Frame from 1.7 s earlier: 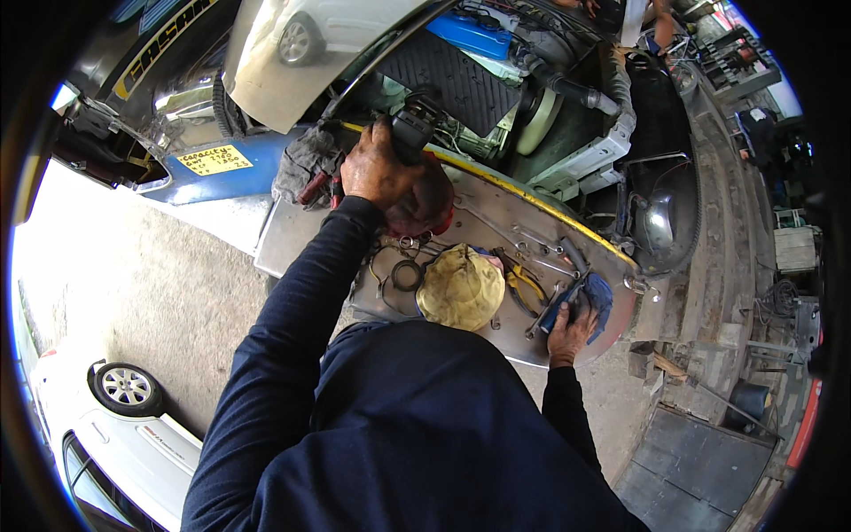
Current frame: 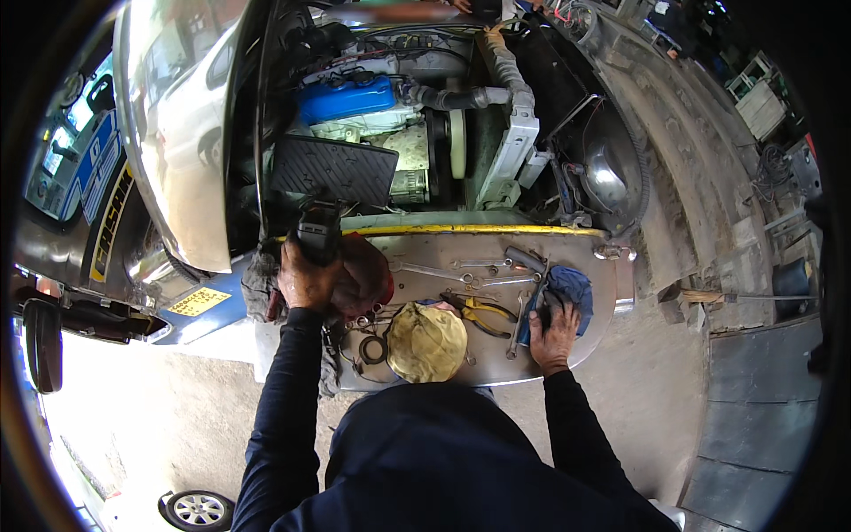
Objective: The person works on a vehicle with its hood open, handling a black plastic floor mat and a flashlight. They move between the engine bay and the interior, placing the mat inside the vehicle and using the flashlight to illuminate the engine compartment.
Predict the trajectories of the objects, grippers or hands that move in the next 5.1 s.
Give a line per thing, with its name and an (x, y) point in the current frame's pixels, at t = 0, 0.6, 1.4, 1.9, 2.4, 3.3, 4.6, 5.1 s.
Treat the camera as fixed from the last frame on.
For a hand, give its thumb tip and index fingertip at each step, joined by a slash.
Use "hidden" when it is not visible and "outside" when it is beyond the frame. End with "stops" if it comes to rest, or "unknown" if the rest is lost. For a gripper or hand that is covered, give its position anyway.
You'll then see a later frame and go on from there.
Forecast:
black LED panel work light: (327, 196) (326, 188) (328, 186) (336, 183) (354, 340) (163, 443) (116, 300) (151, 299)
left hand: (337, 253)/(296, 228) (335, 247)/(295, 223) (337, 240)/(296, 218) (337, 234)/(298, 207) (360, 417)/(319, 381) (190, 483)/(172, 471) (109, 331)/(112, 316) (132, 311)/(147, 309)
right hand: (530, 315)/(547, 294) (529, 307)/(547, 286) (527, 301)/(545, 282) (523, 296)/(540, 278) (525, 299)/(549, 284) (304, 425)/(308, 403) (176, 343)/(181, 339) (218, 277)/(224, 275)

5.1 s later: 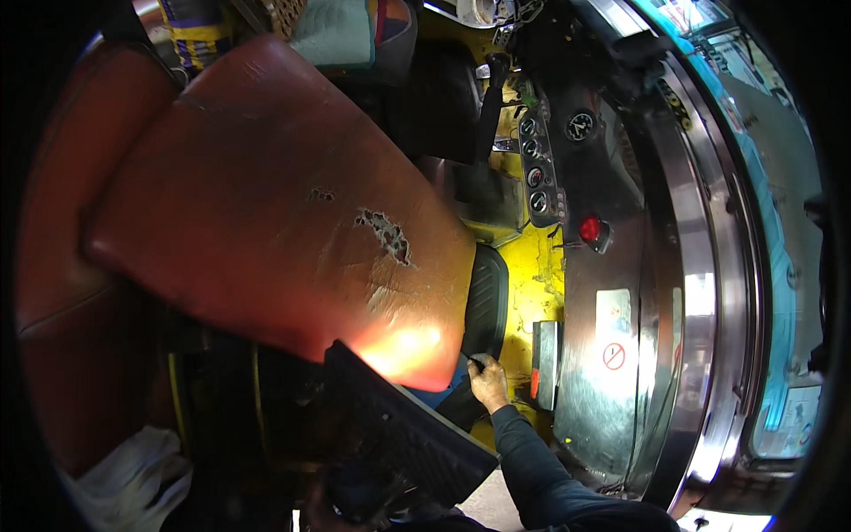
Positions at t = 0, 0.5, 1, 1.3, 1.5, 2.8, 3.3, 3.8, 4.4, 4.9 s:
black LED panel work light: (395, 446) (373, 457) (374, 442) (376, 473) (398, 504) (627, 486) (665, 396) (661, 375) (668, 374) (679, 362)
bunch of silver wrenches: (666, 364) (666, 364) (666, 364) (666, 364) (666, 364) (666, 364) (666, 364) (666, 364) (663, 371) (662, 384)
left hand: (354, 489)/(341, 455) (363, 512)/(321, 472) (367, 514)/(326, 476) (373, 530)/(337, 494) outside/(347, 520) (603, 513)/(614, 496) (647, 427)/(654, 413) (652, 403)/(648, 399) (660, 400)/(659, 403) (671, 390)/(672, 388)
right hand: (471, 362)/(473, 357) (496, 319)/(495, 319) (496, 331)/(495, 333) (475, 362)/(477, 362) (465, 380)/(470, 375) outside (568, 493)/(564, 493) (654, 405)/(656, 400) (650, 374)/(655, 358) (650, 393)/(654, 380)

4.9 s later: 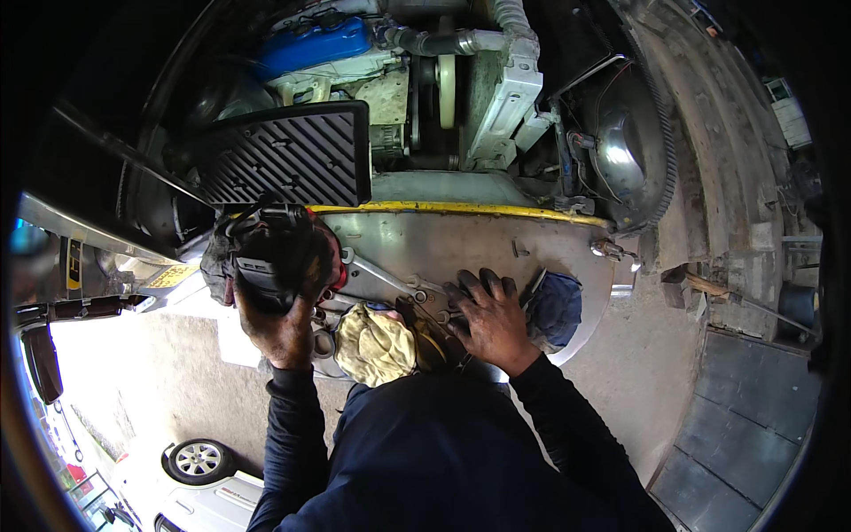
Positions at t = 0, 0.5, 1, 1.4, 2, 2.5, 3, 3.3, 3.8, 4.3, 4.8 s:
black LED panel work light: (279, 193) (266, 189) (258, 172) (298, 175) (342, 228) (324, 230) (309, 251) (300, 266) (291, 262) (283, 268) (285, 220)
long silver wrench: (383, 274) (368, 265) (381, 271) stops
short black rubber hose: (501, 255) (501, 255) (492, 246) (476, 306) (489, 293) stops
blue rag: (556, 306) (556, 306) (556, 306) (556, 306) (558, 270) (549, 272) (545, 274) (547, 274) (553, 269) (548, 270) (555, 269)
dark gray rag: (524, 334) (524, 334) (524, 334) (526, 329) (530, 322) (531, 323) (541, 319) (547, 319) (555, 316) (551, 318) (556, 313)
left hand: (310, 278)/(250, 255) (300, 274)/(238, 253) (289, 260)/(226, 239) (315, 259)/(257, 227) (336, 316)/(288, 275) (314, 319)/(266, 279) (303, 331)/(259, 296) (297, 349)/(252, 311) (290, 345)/(246, 309) (282, 346)/(239, 313) (267, 308)/(230, 257)
right hand: (454, 323)/(452, 288) (366, 283)/(361, 240) (476, 262)/(485, 244) (470, 306)/(473, 293) (533, 266)/(549, 252) (538, 262)/(552, 249) (550, 258)/(559, 246) (553, 256)/(567, 243) (559, 253)/(570, 240) stops

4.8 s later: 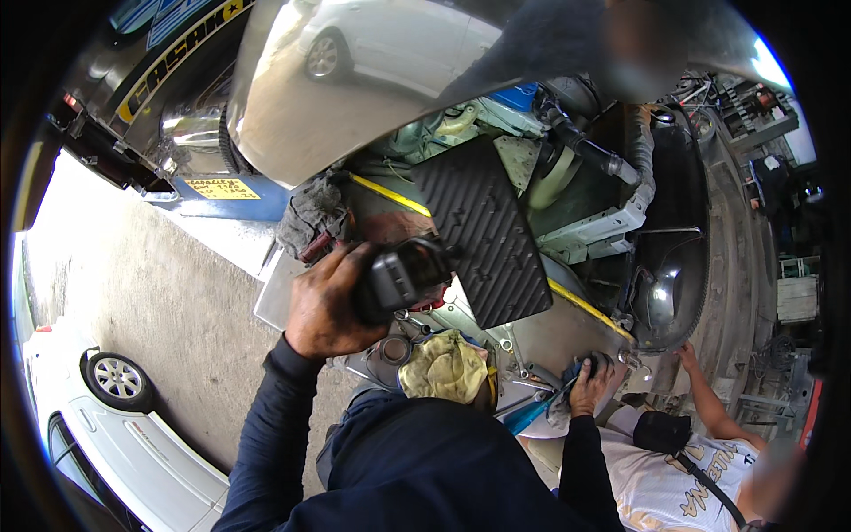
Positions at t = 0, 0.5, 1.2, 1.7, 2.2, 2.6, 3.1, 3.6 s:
black LED panel work light: (459, 250) (497, 226) (453, 200) (464, 202) (467, 195) (476, 202) (452, 199) (458, 199)
blue rag: (577, 371) hidden hidden hidden hidden hidden (584, 379) (576, 392)
dark gray rag: (560, 404) hidden hidden hidden hidden hidden (577, 369) (561, 349)
left hand: (381, 316)/(375, 246) (461, 297)/(449, 228) (428, 247)/(402, 195) (439, 257)/(415, 198) (445, 250)/(419, 187) (444, 259)/(412, 202) (427, 267)/(388, 217) (440, 279)/(400, 220)
right hand: (587, 361)/(597, 354) (592, 358)/(607, 354) (595, 357)/(611, 357) (595, 356)/(610, 351) (597, 354)/(607, 355) (591, 355)/(611, 355) (570, 357)/(590, 352) (551, 341)/(576, 329)

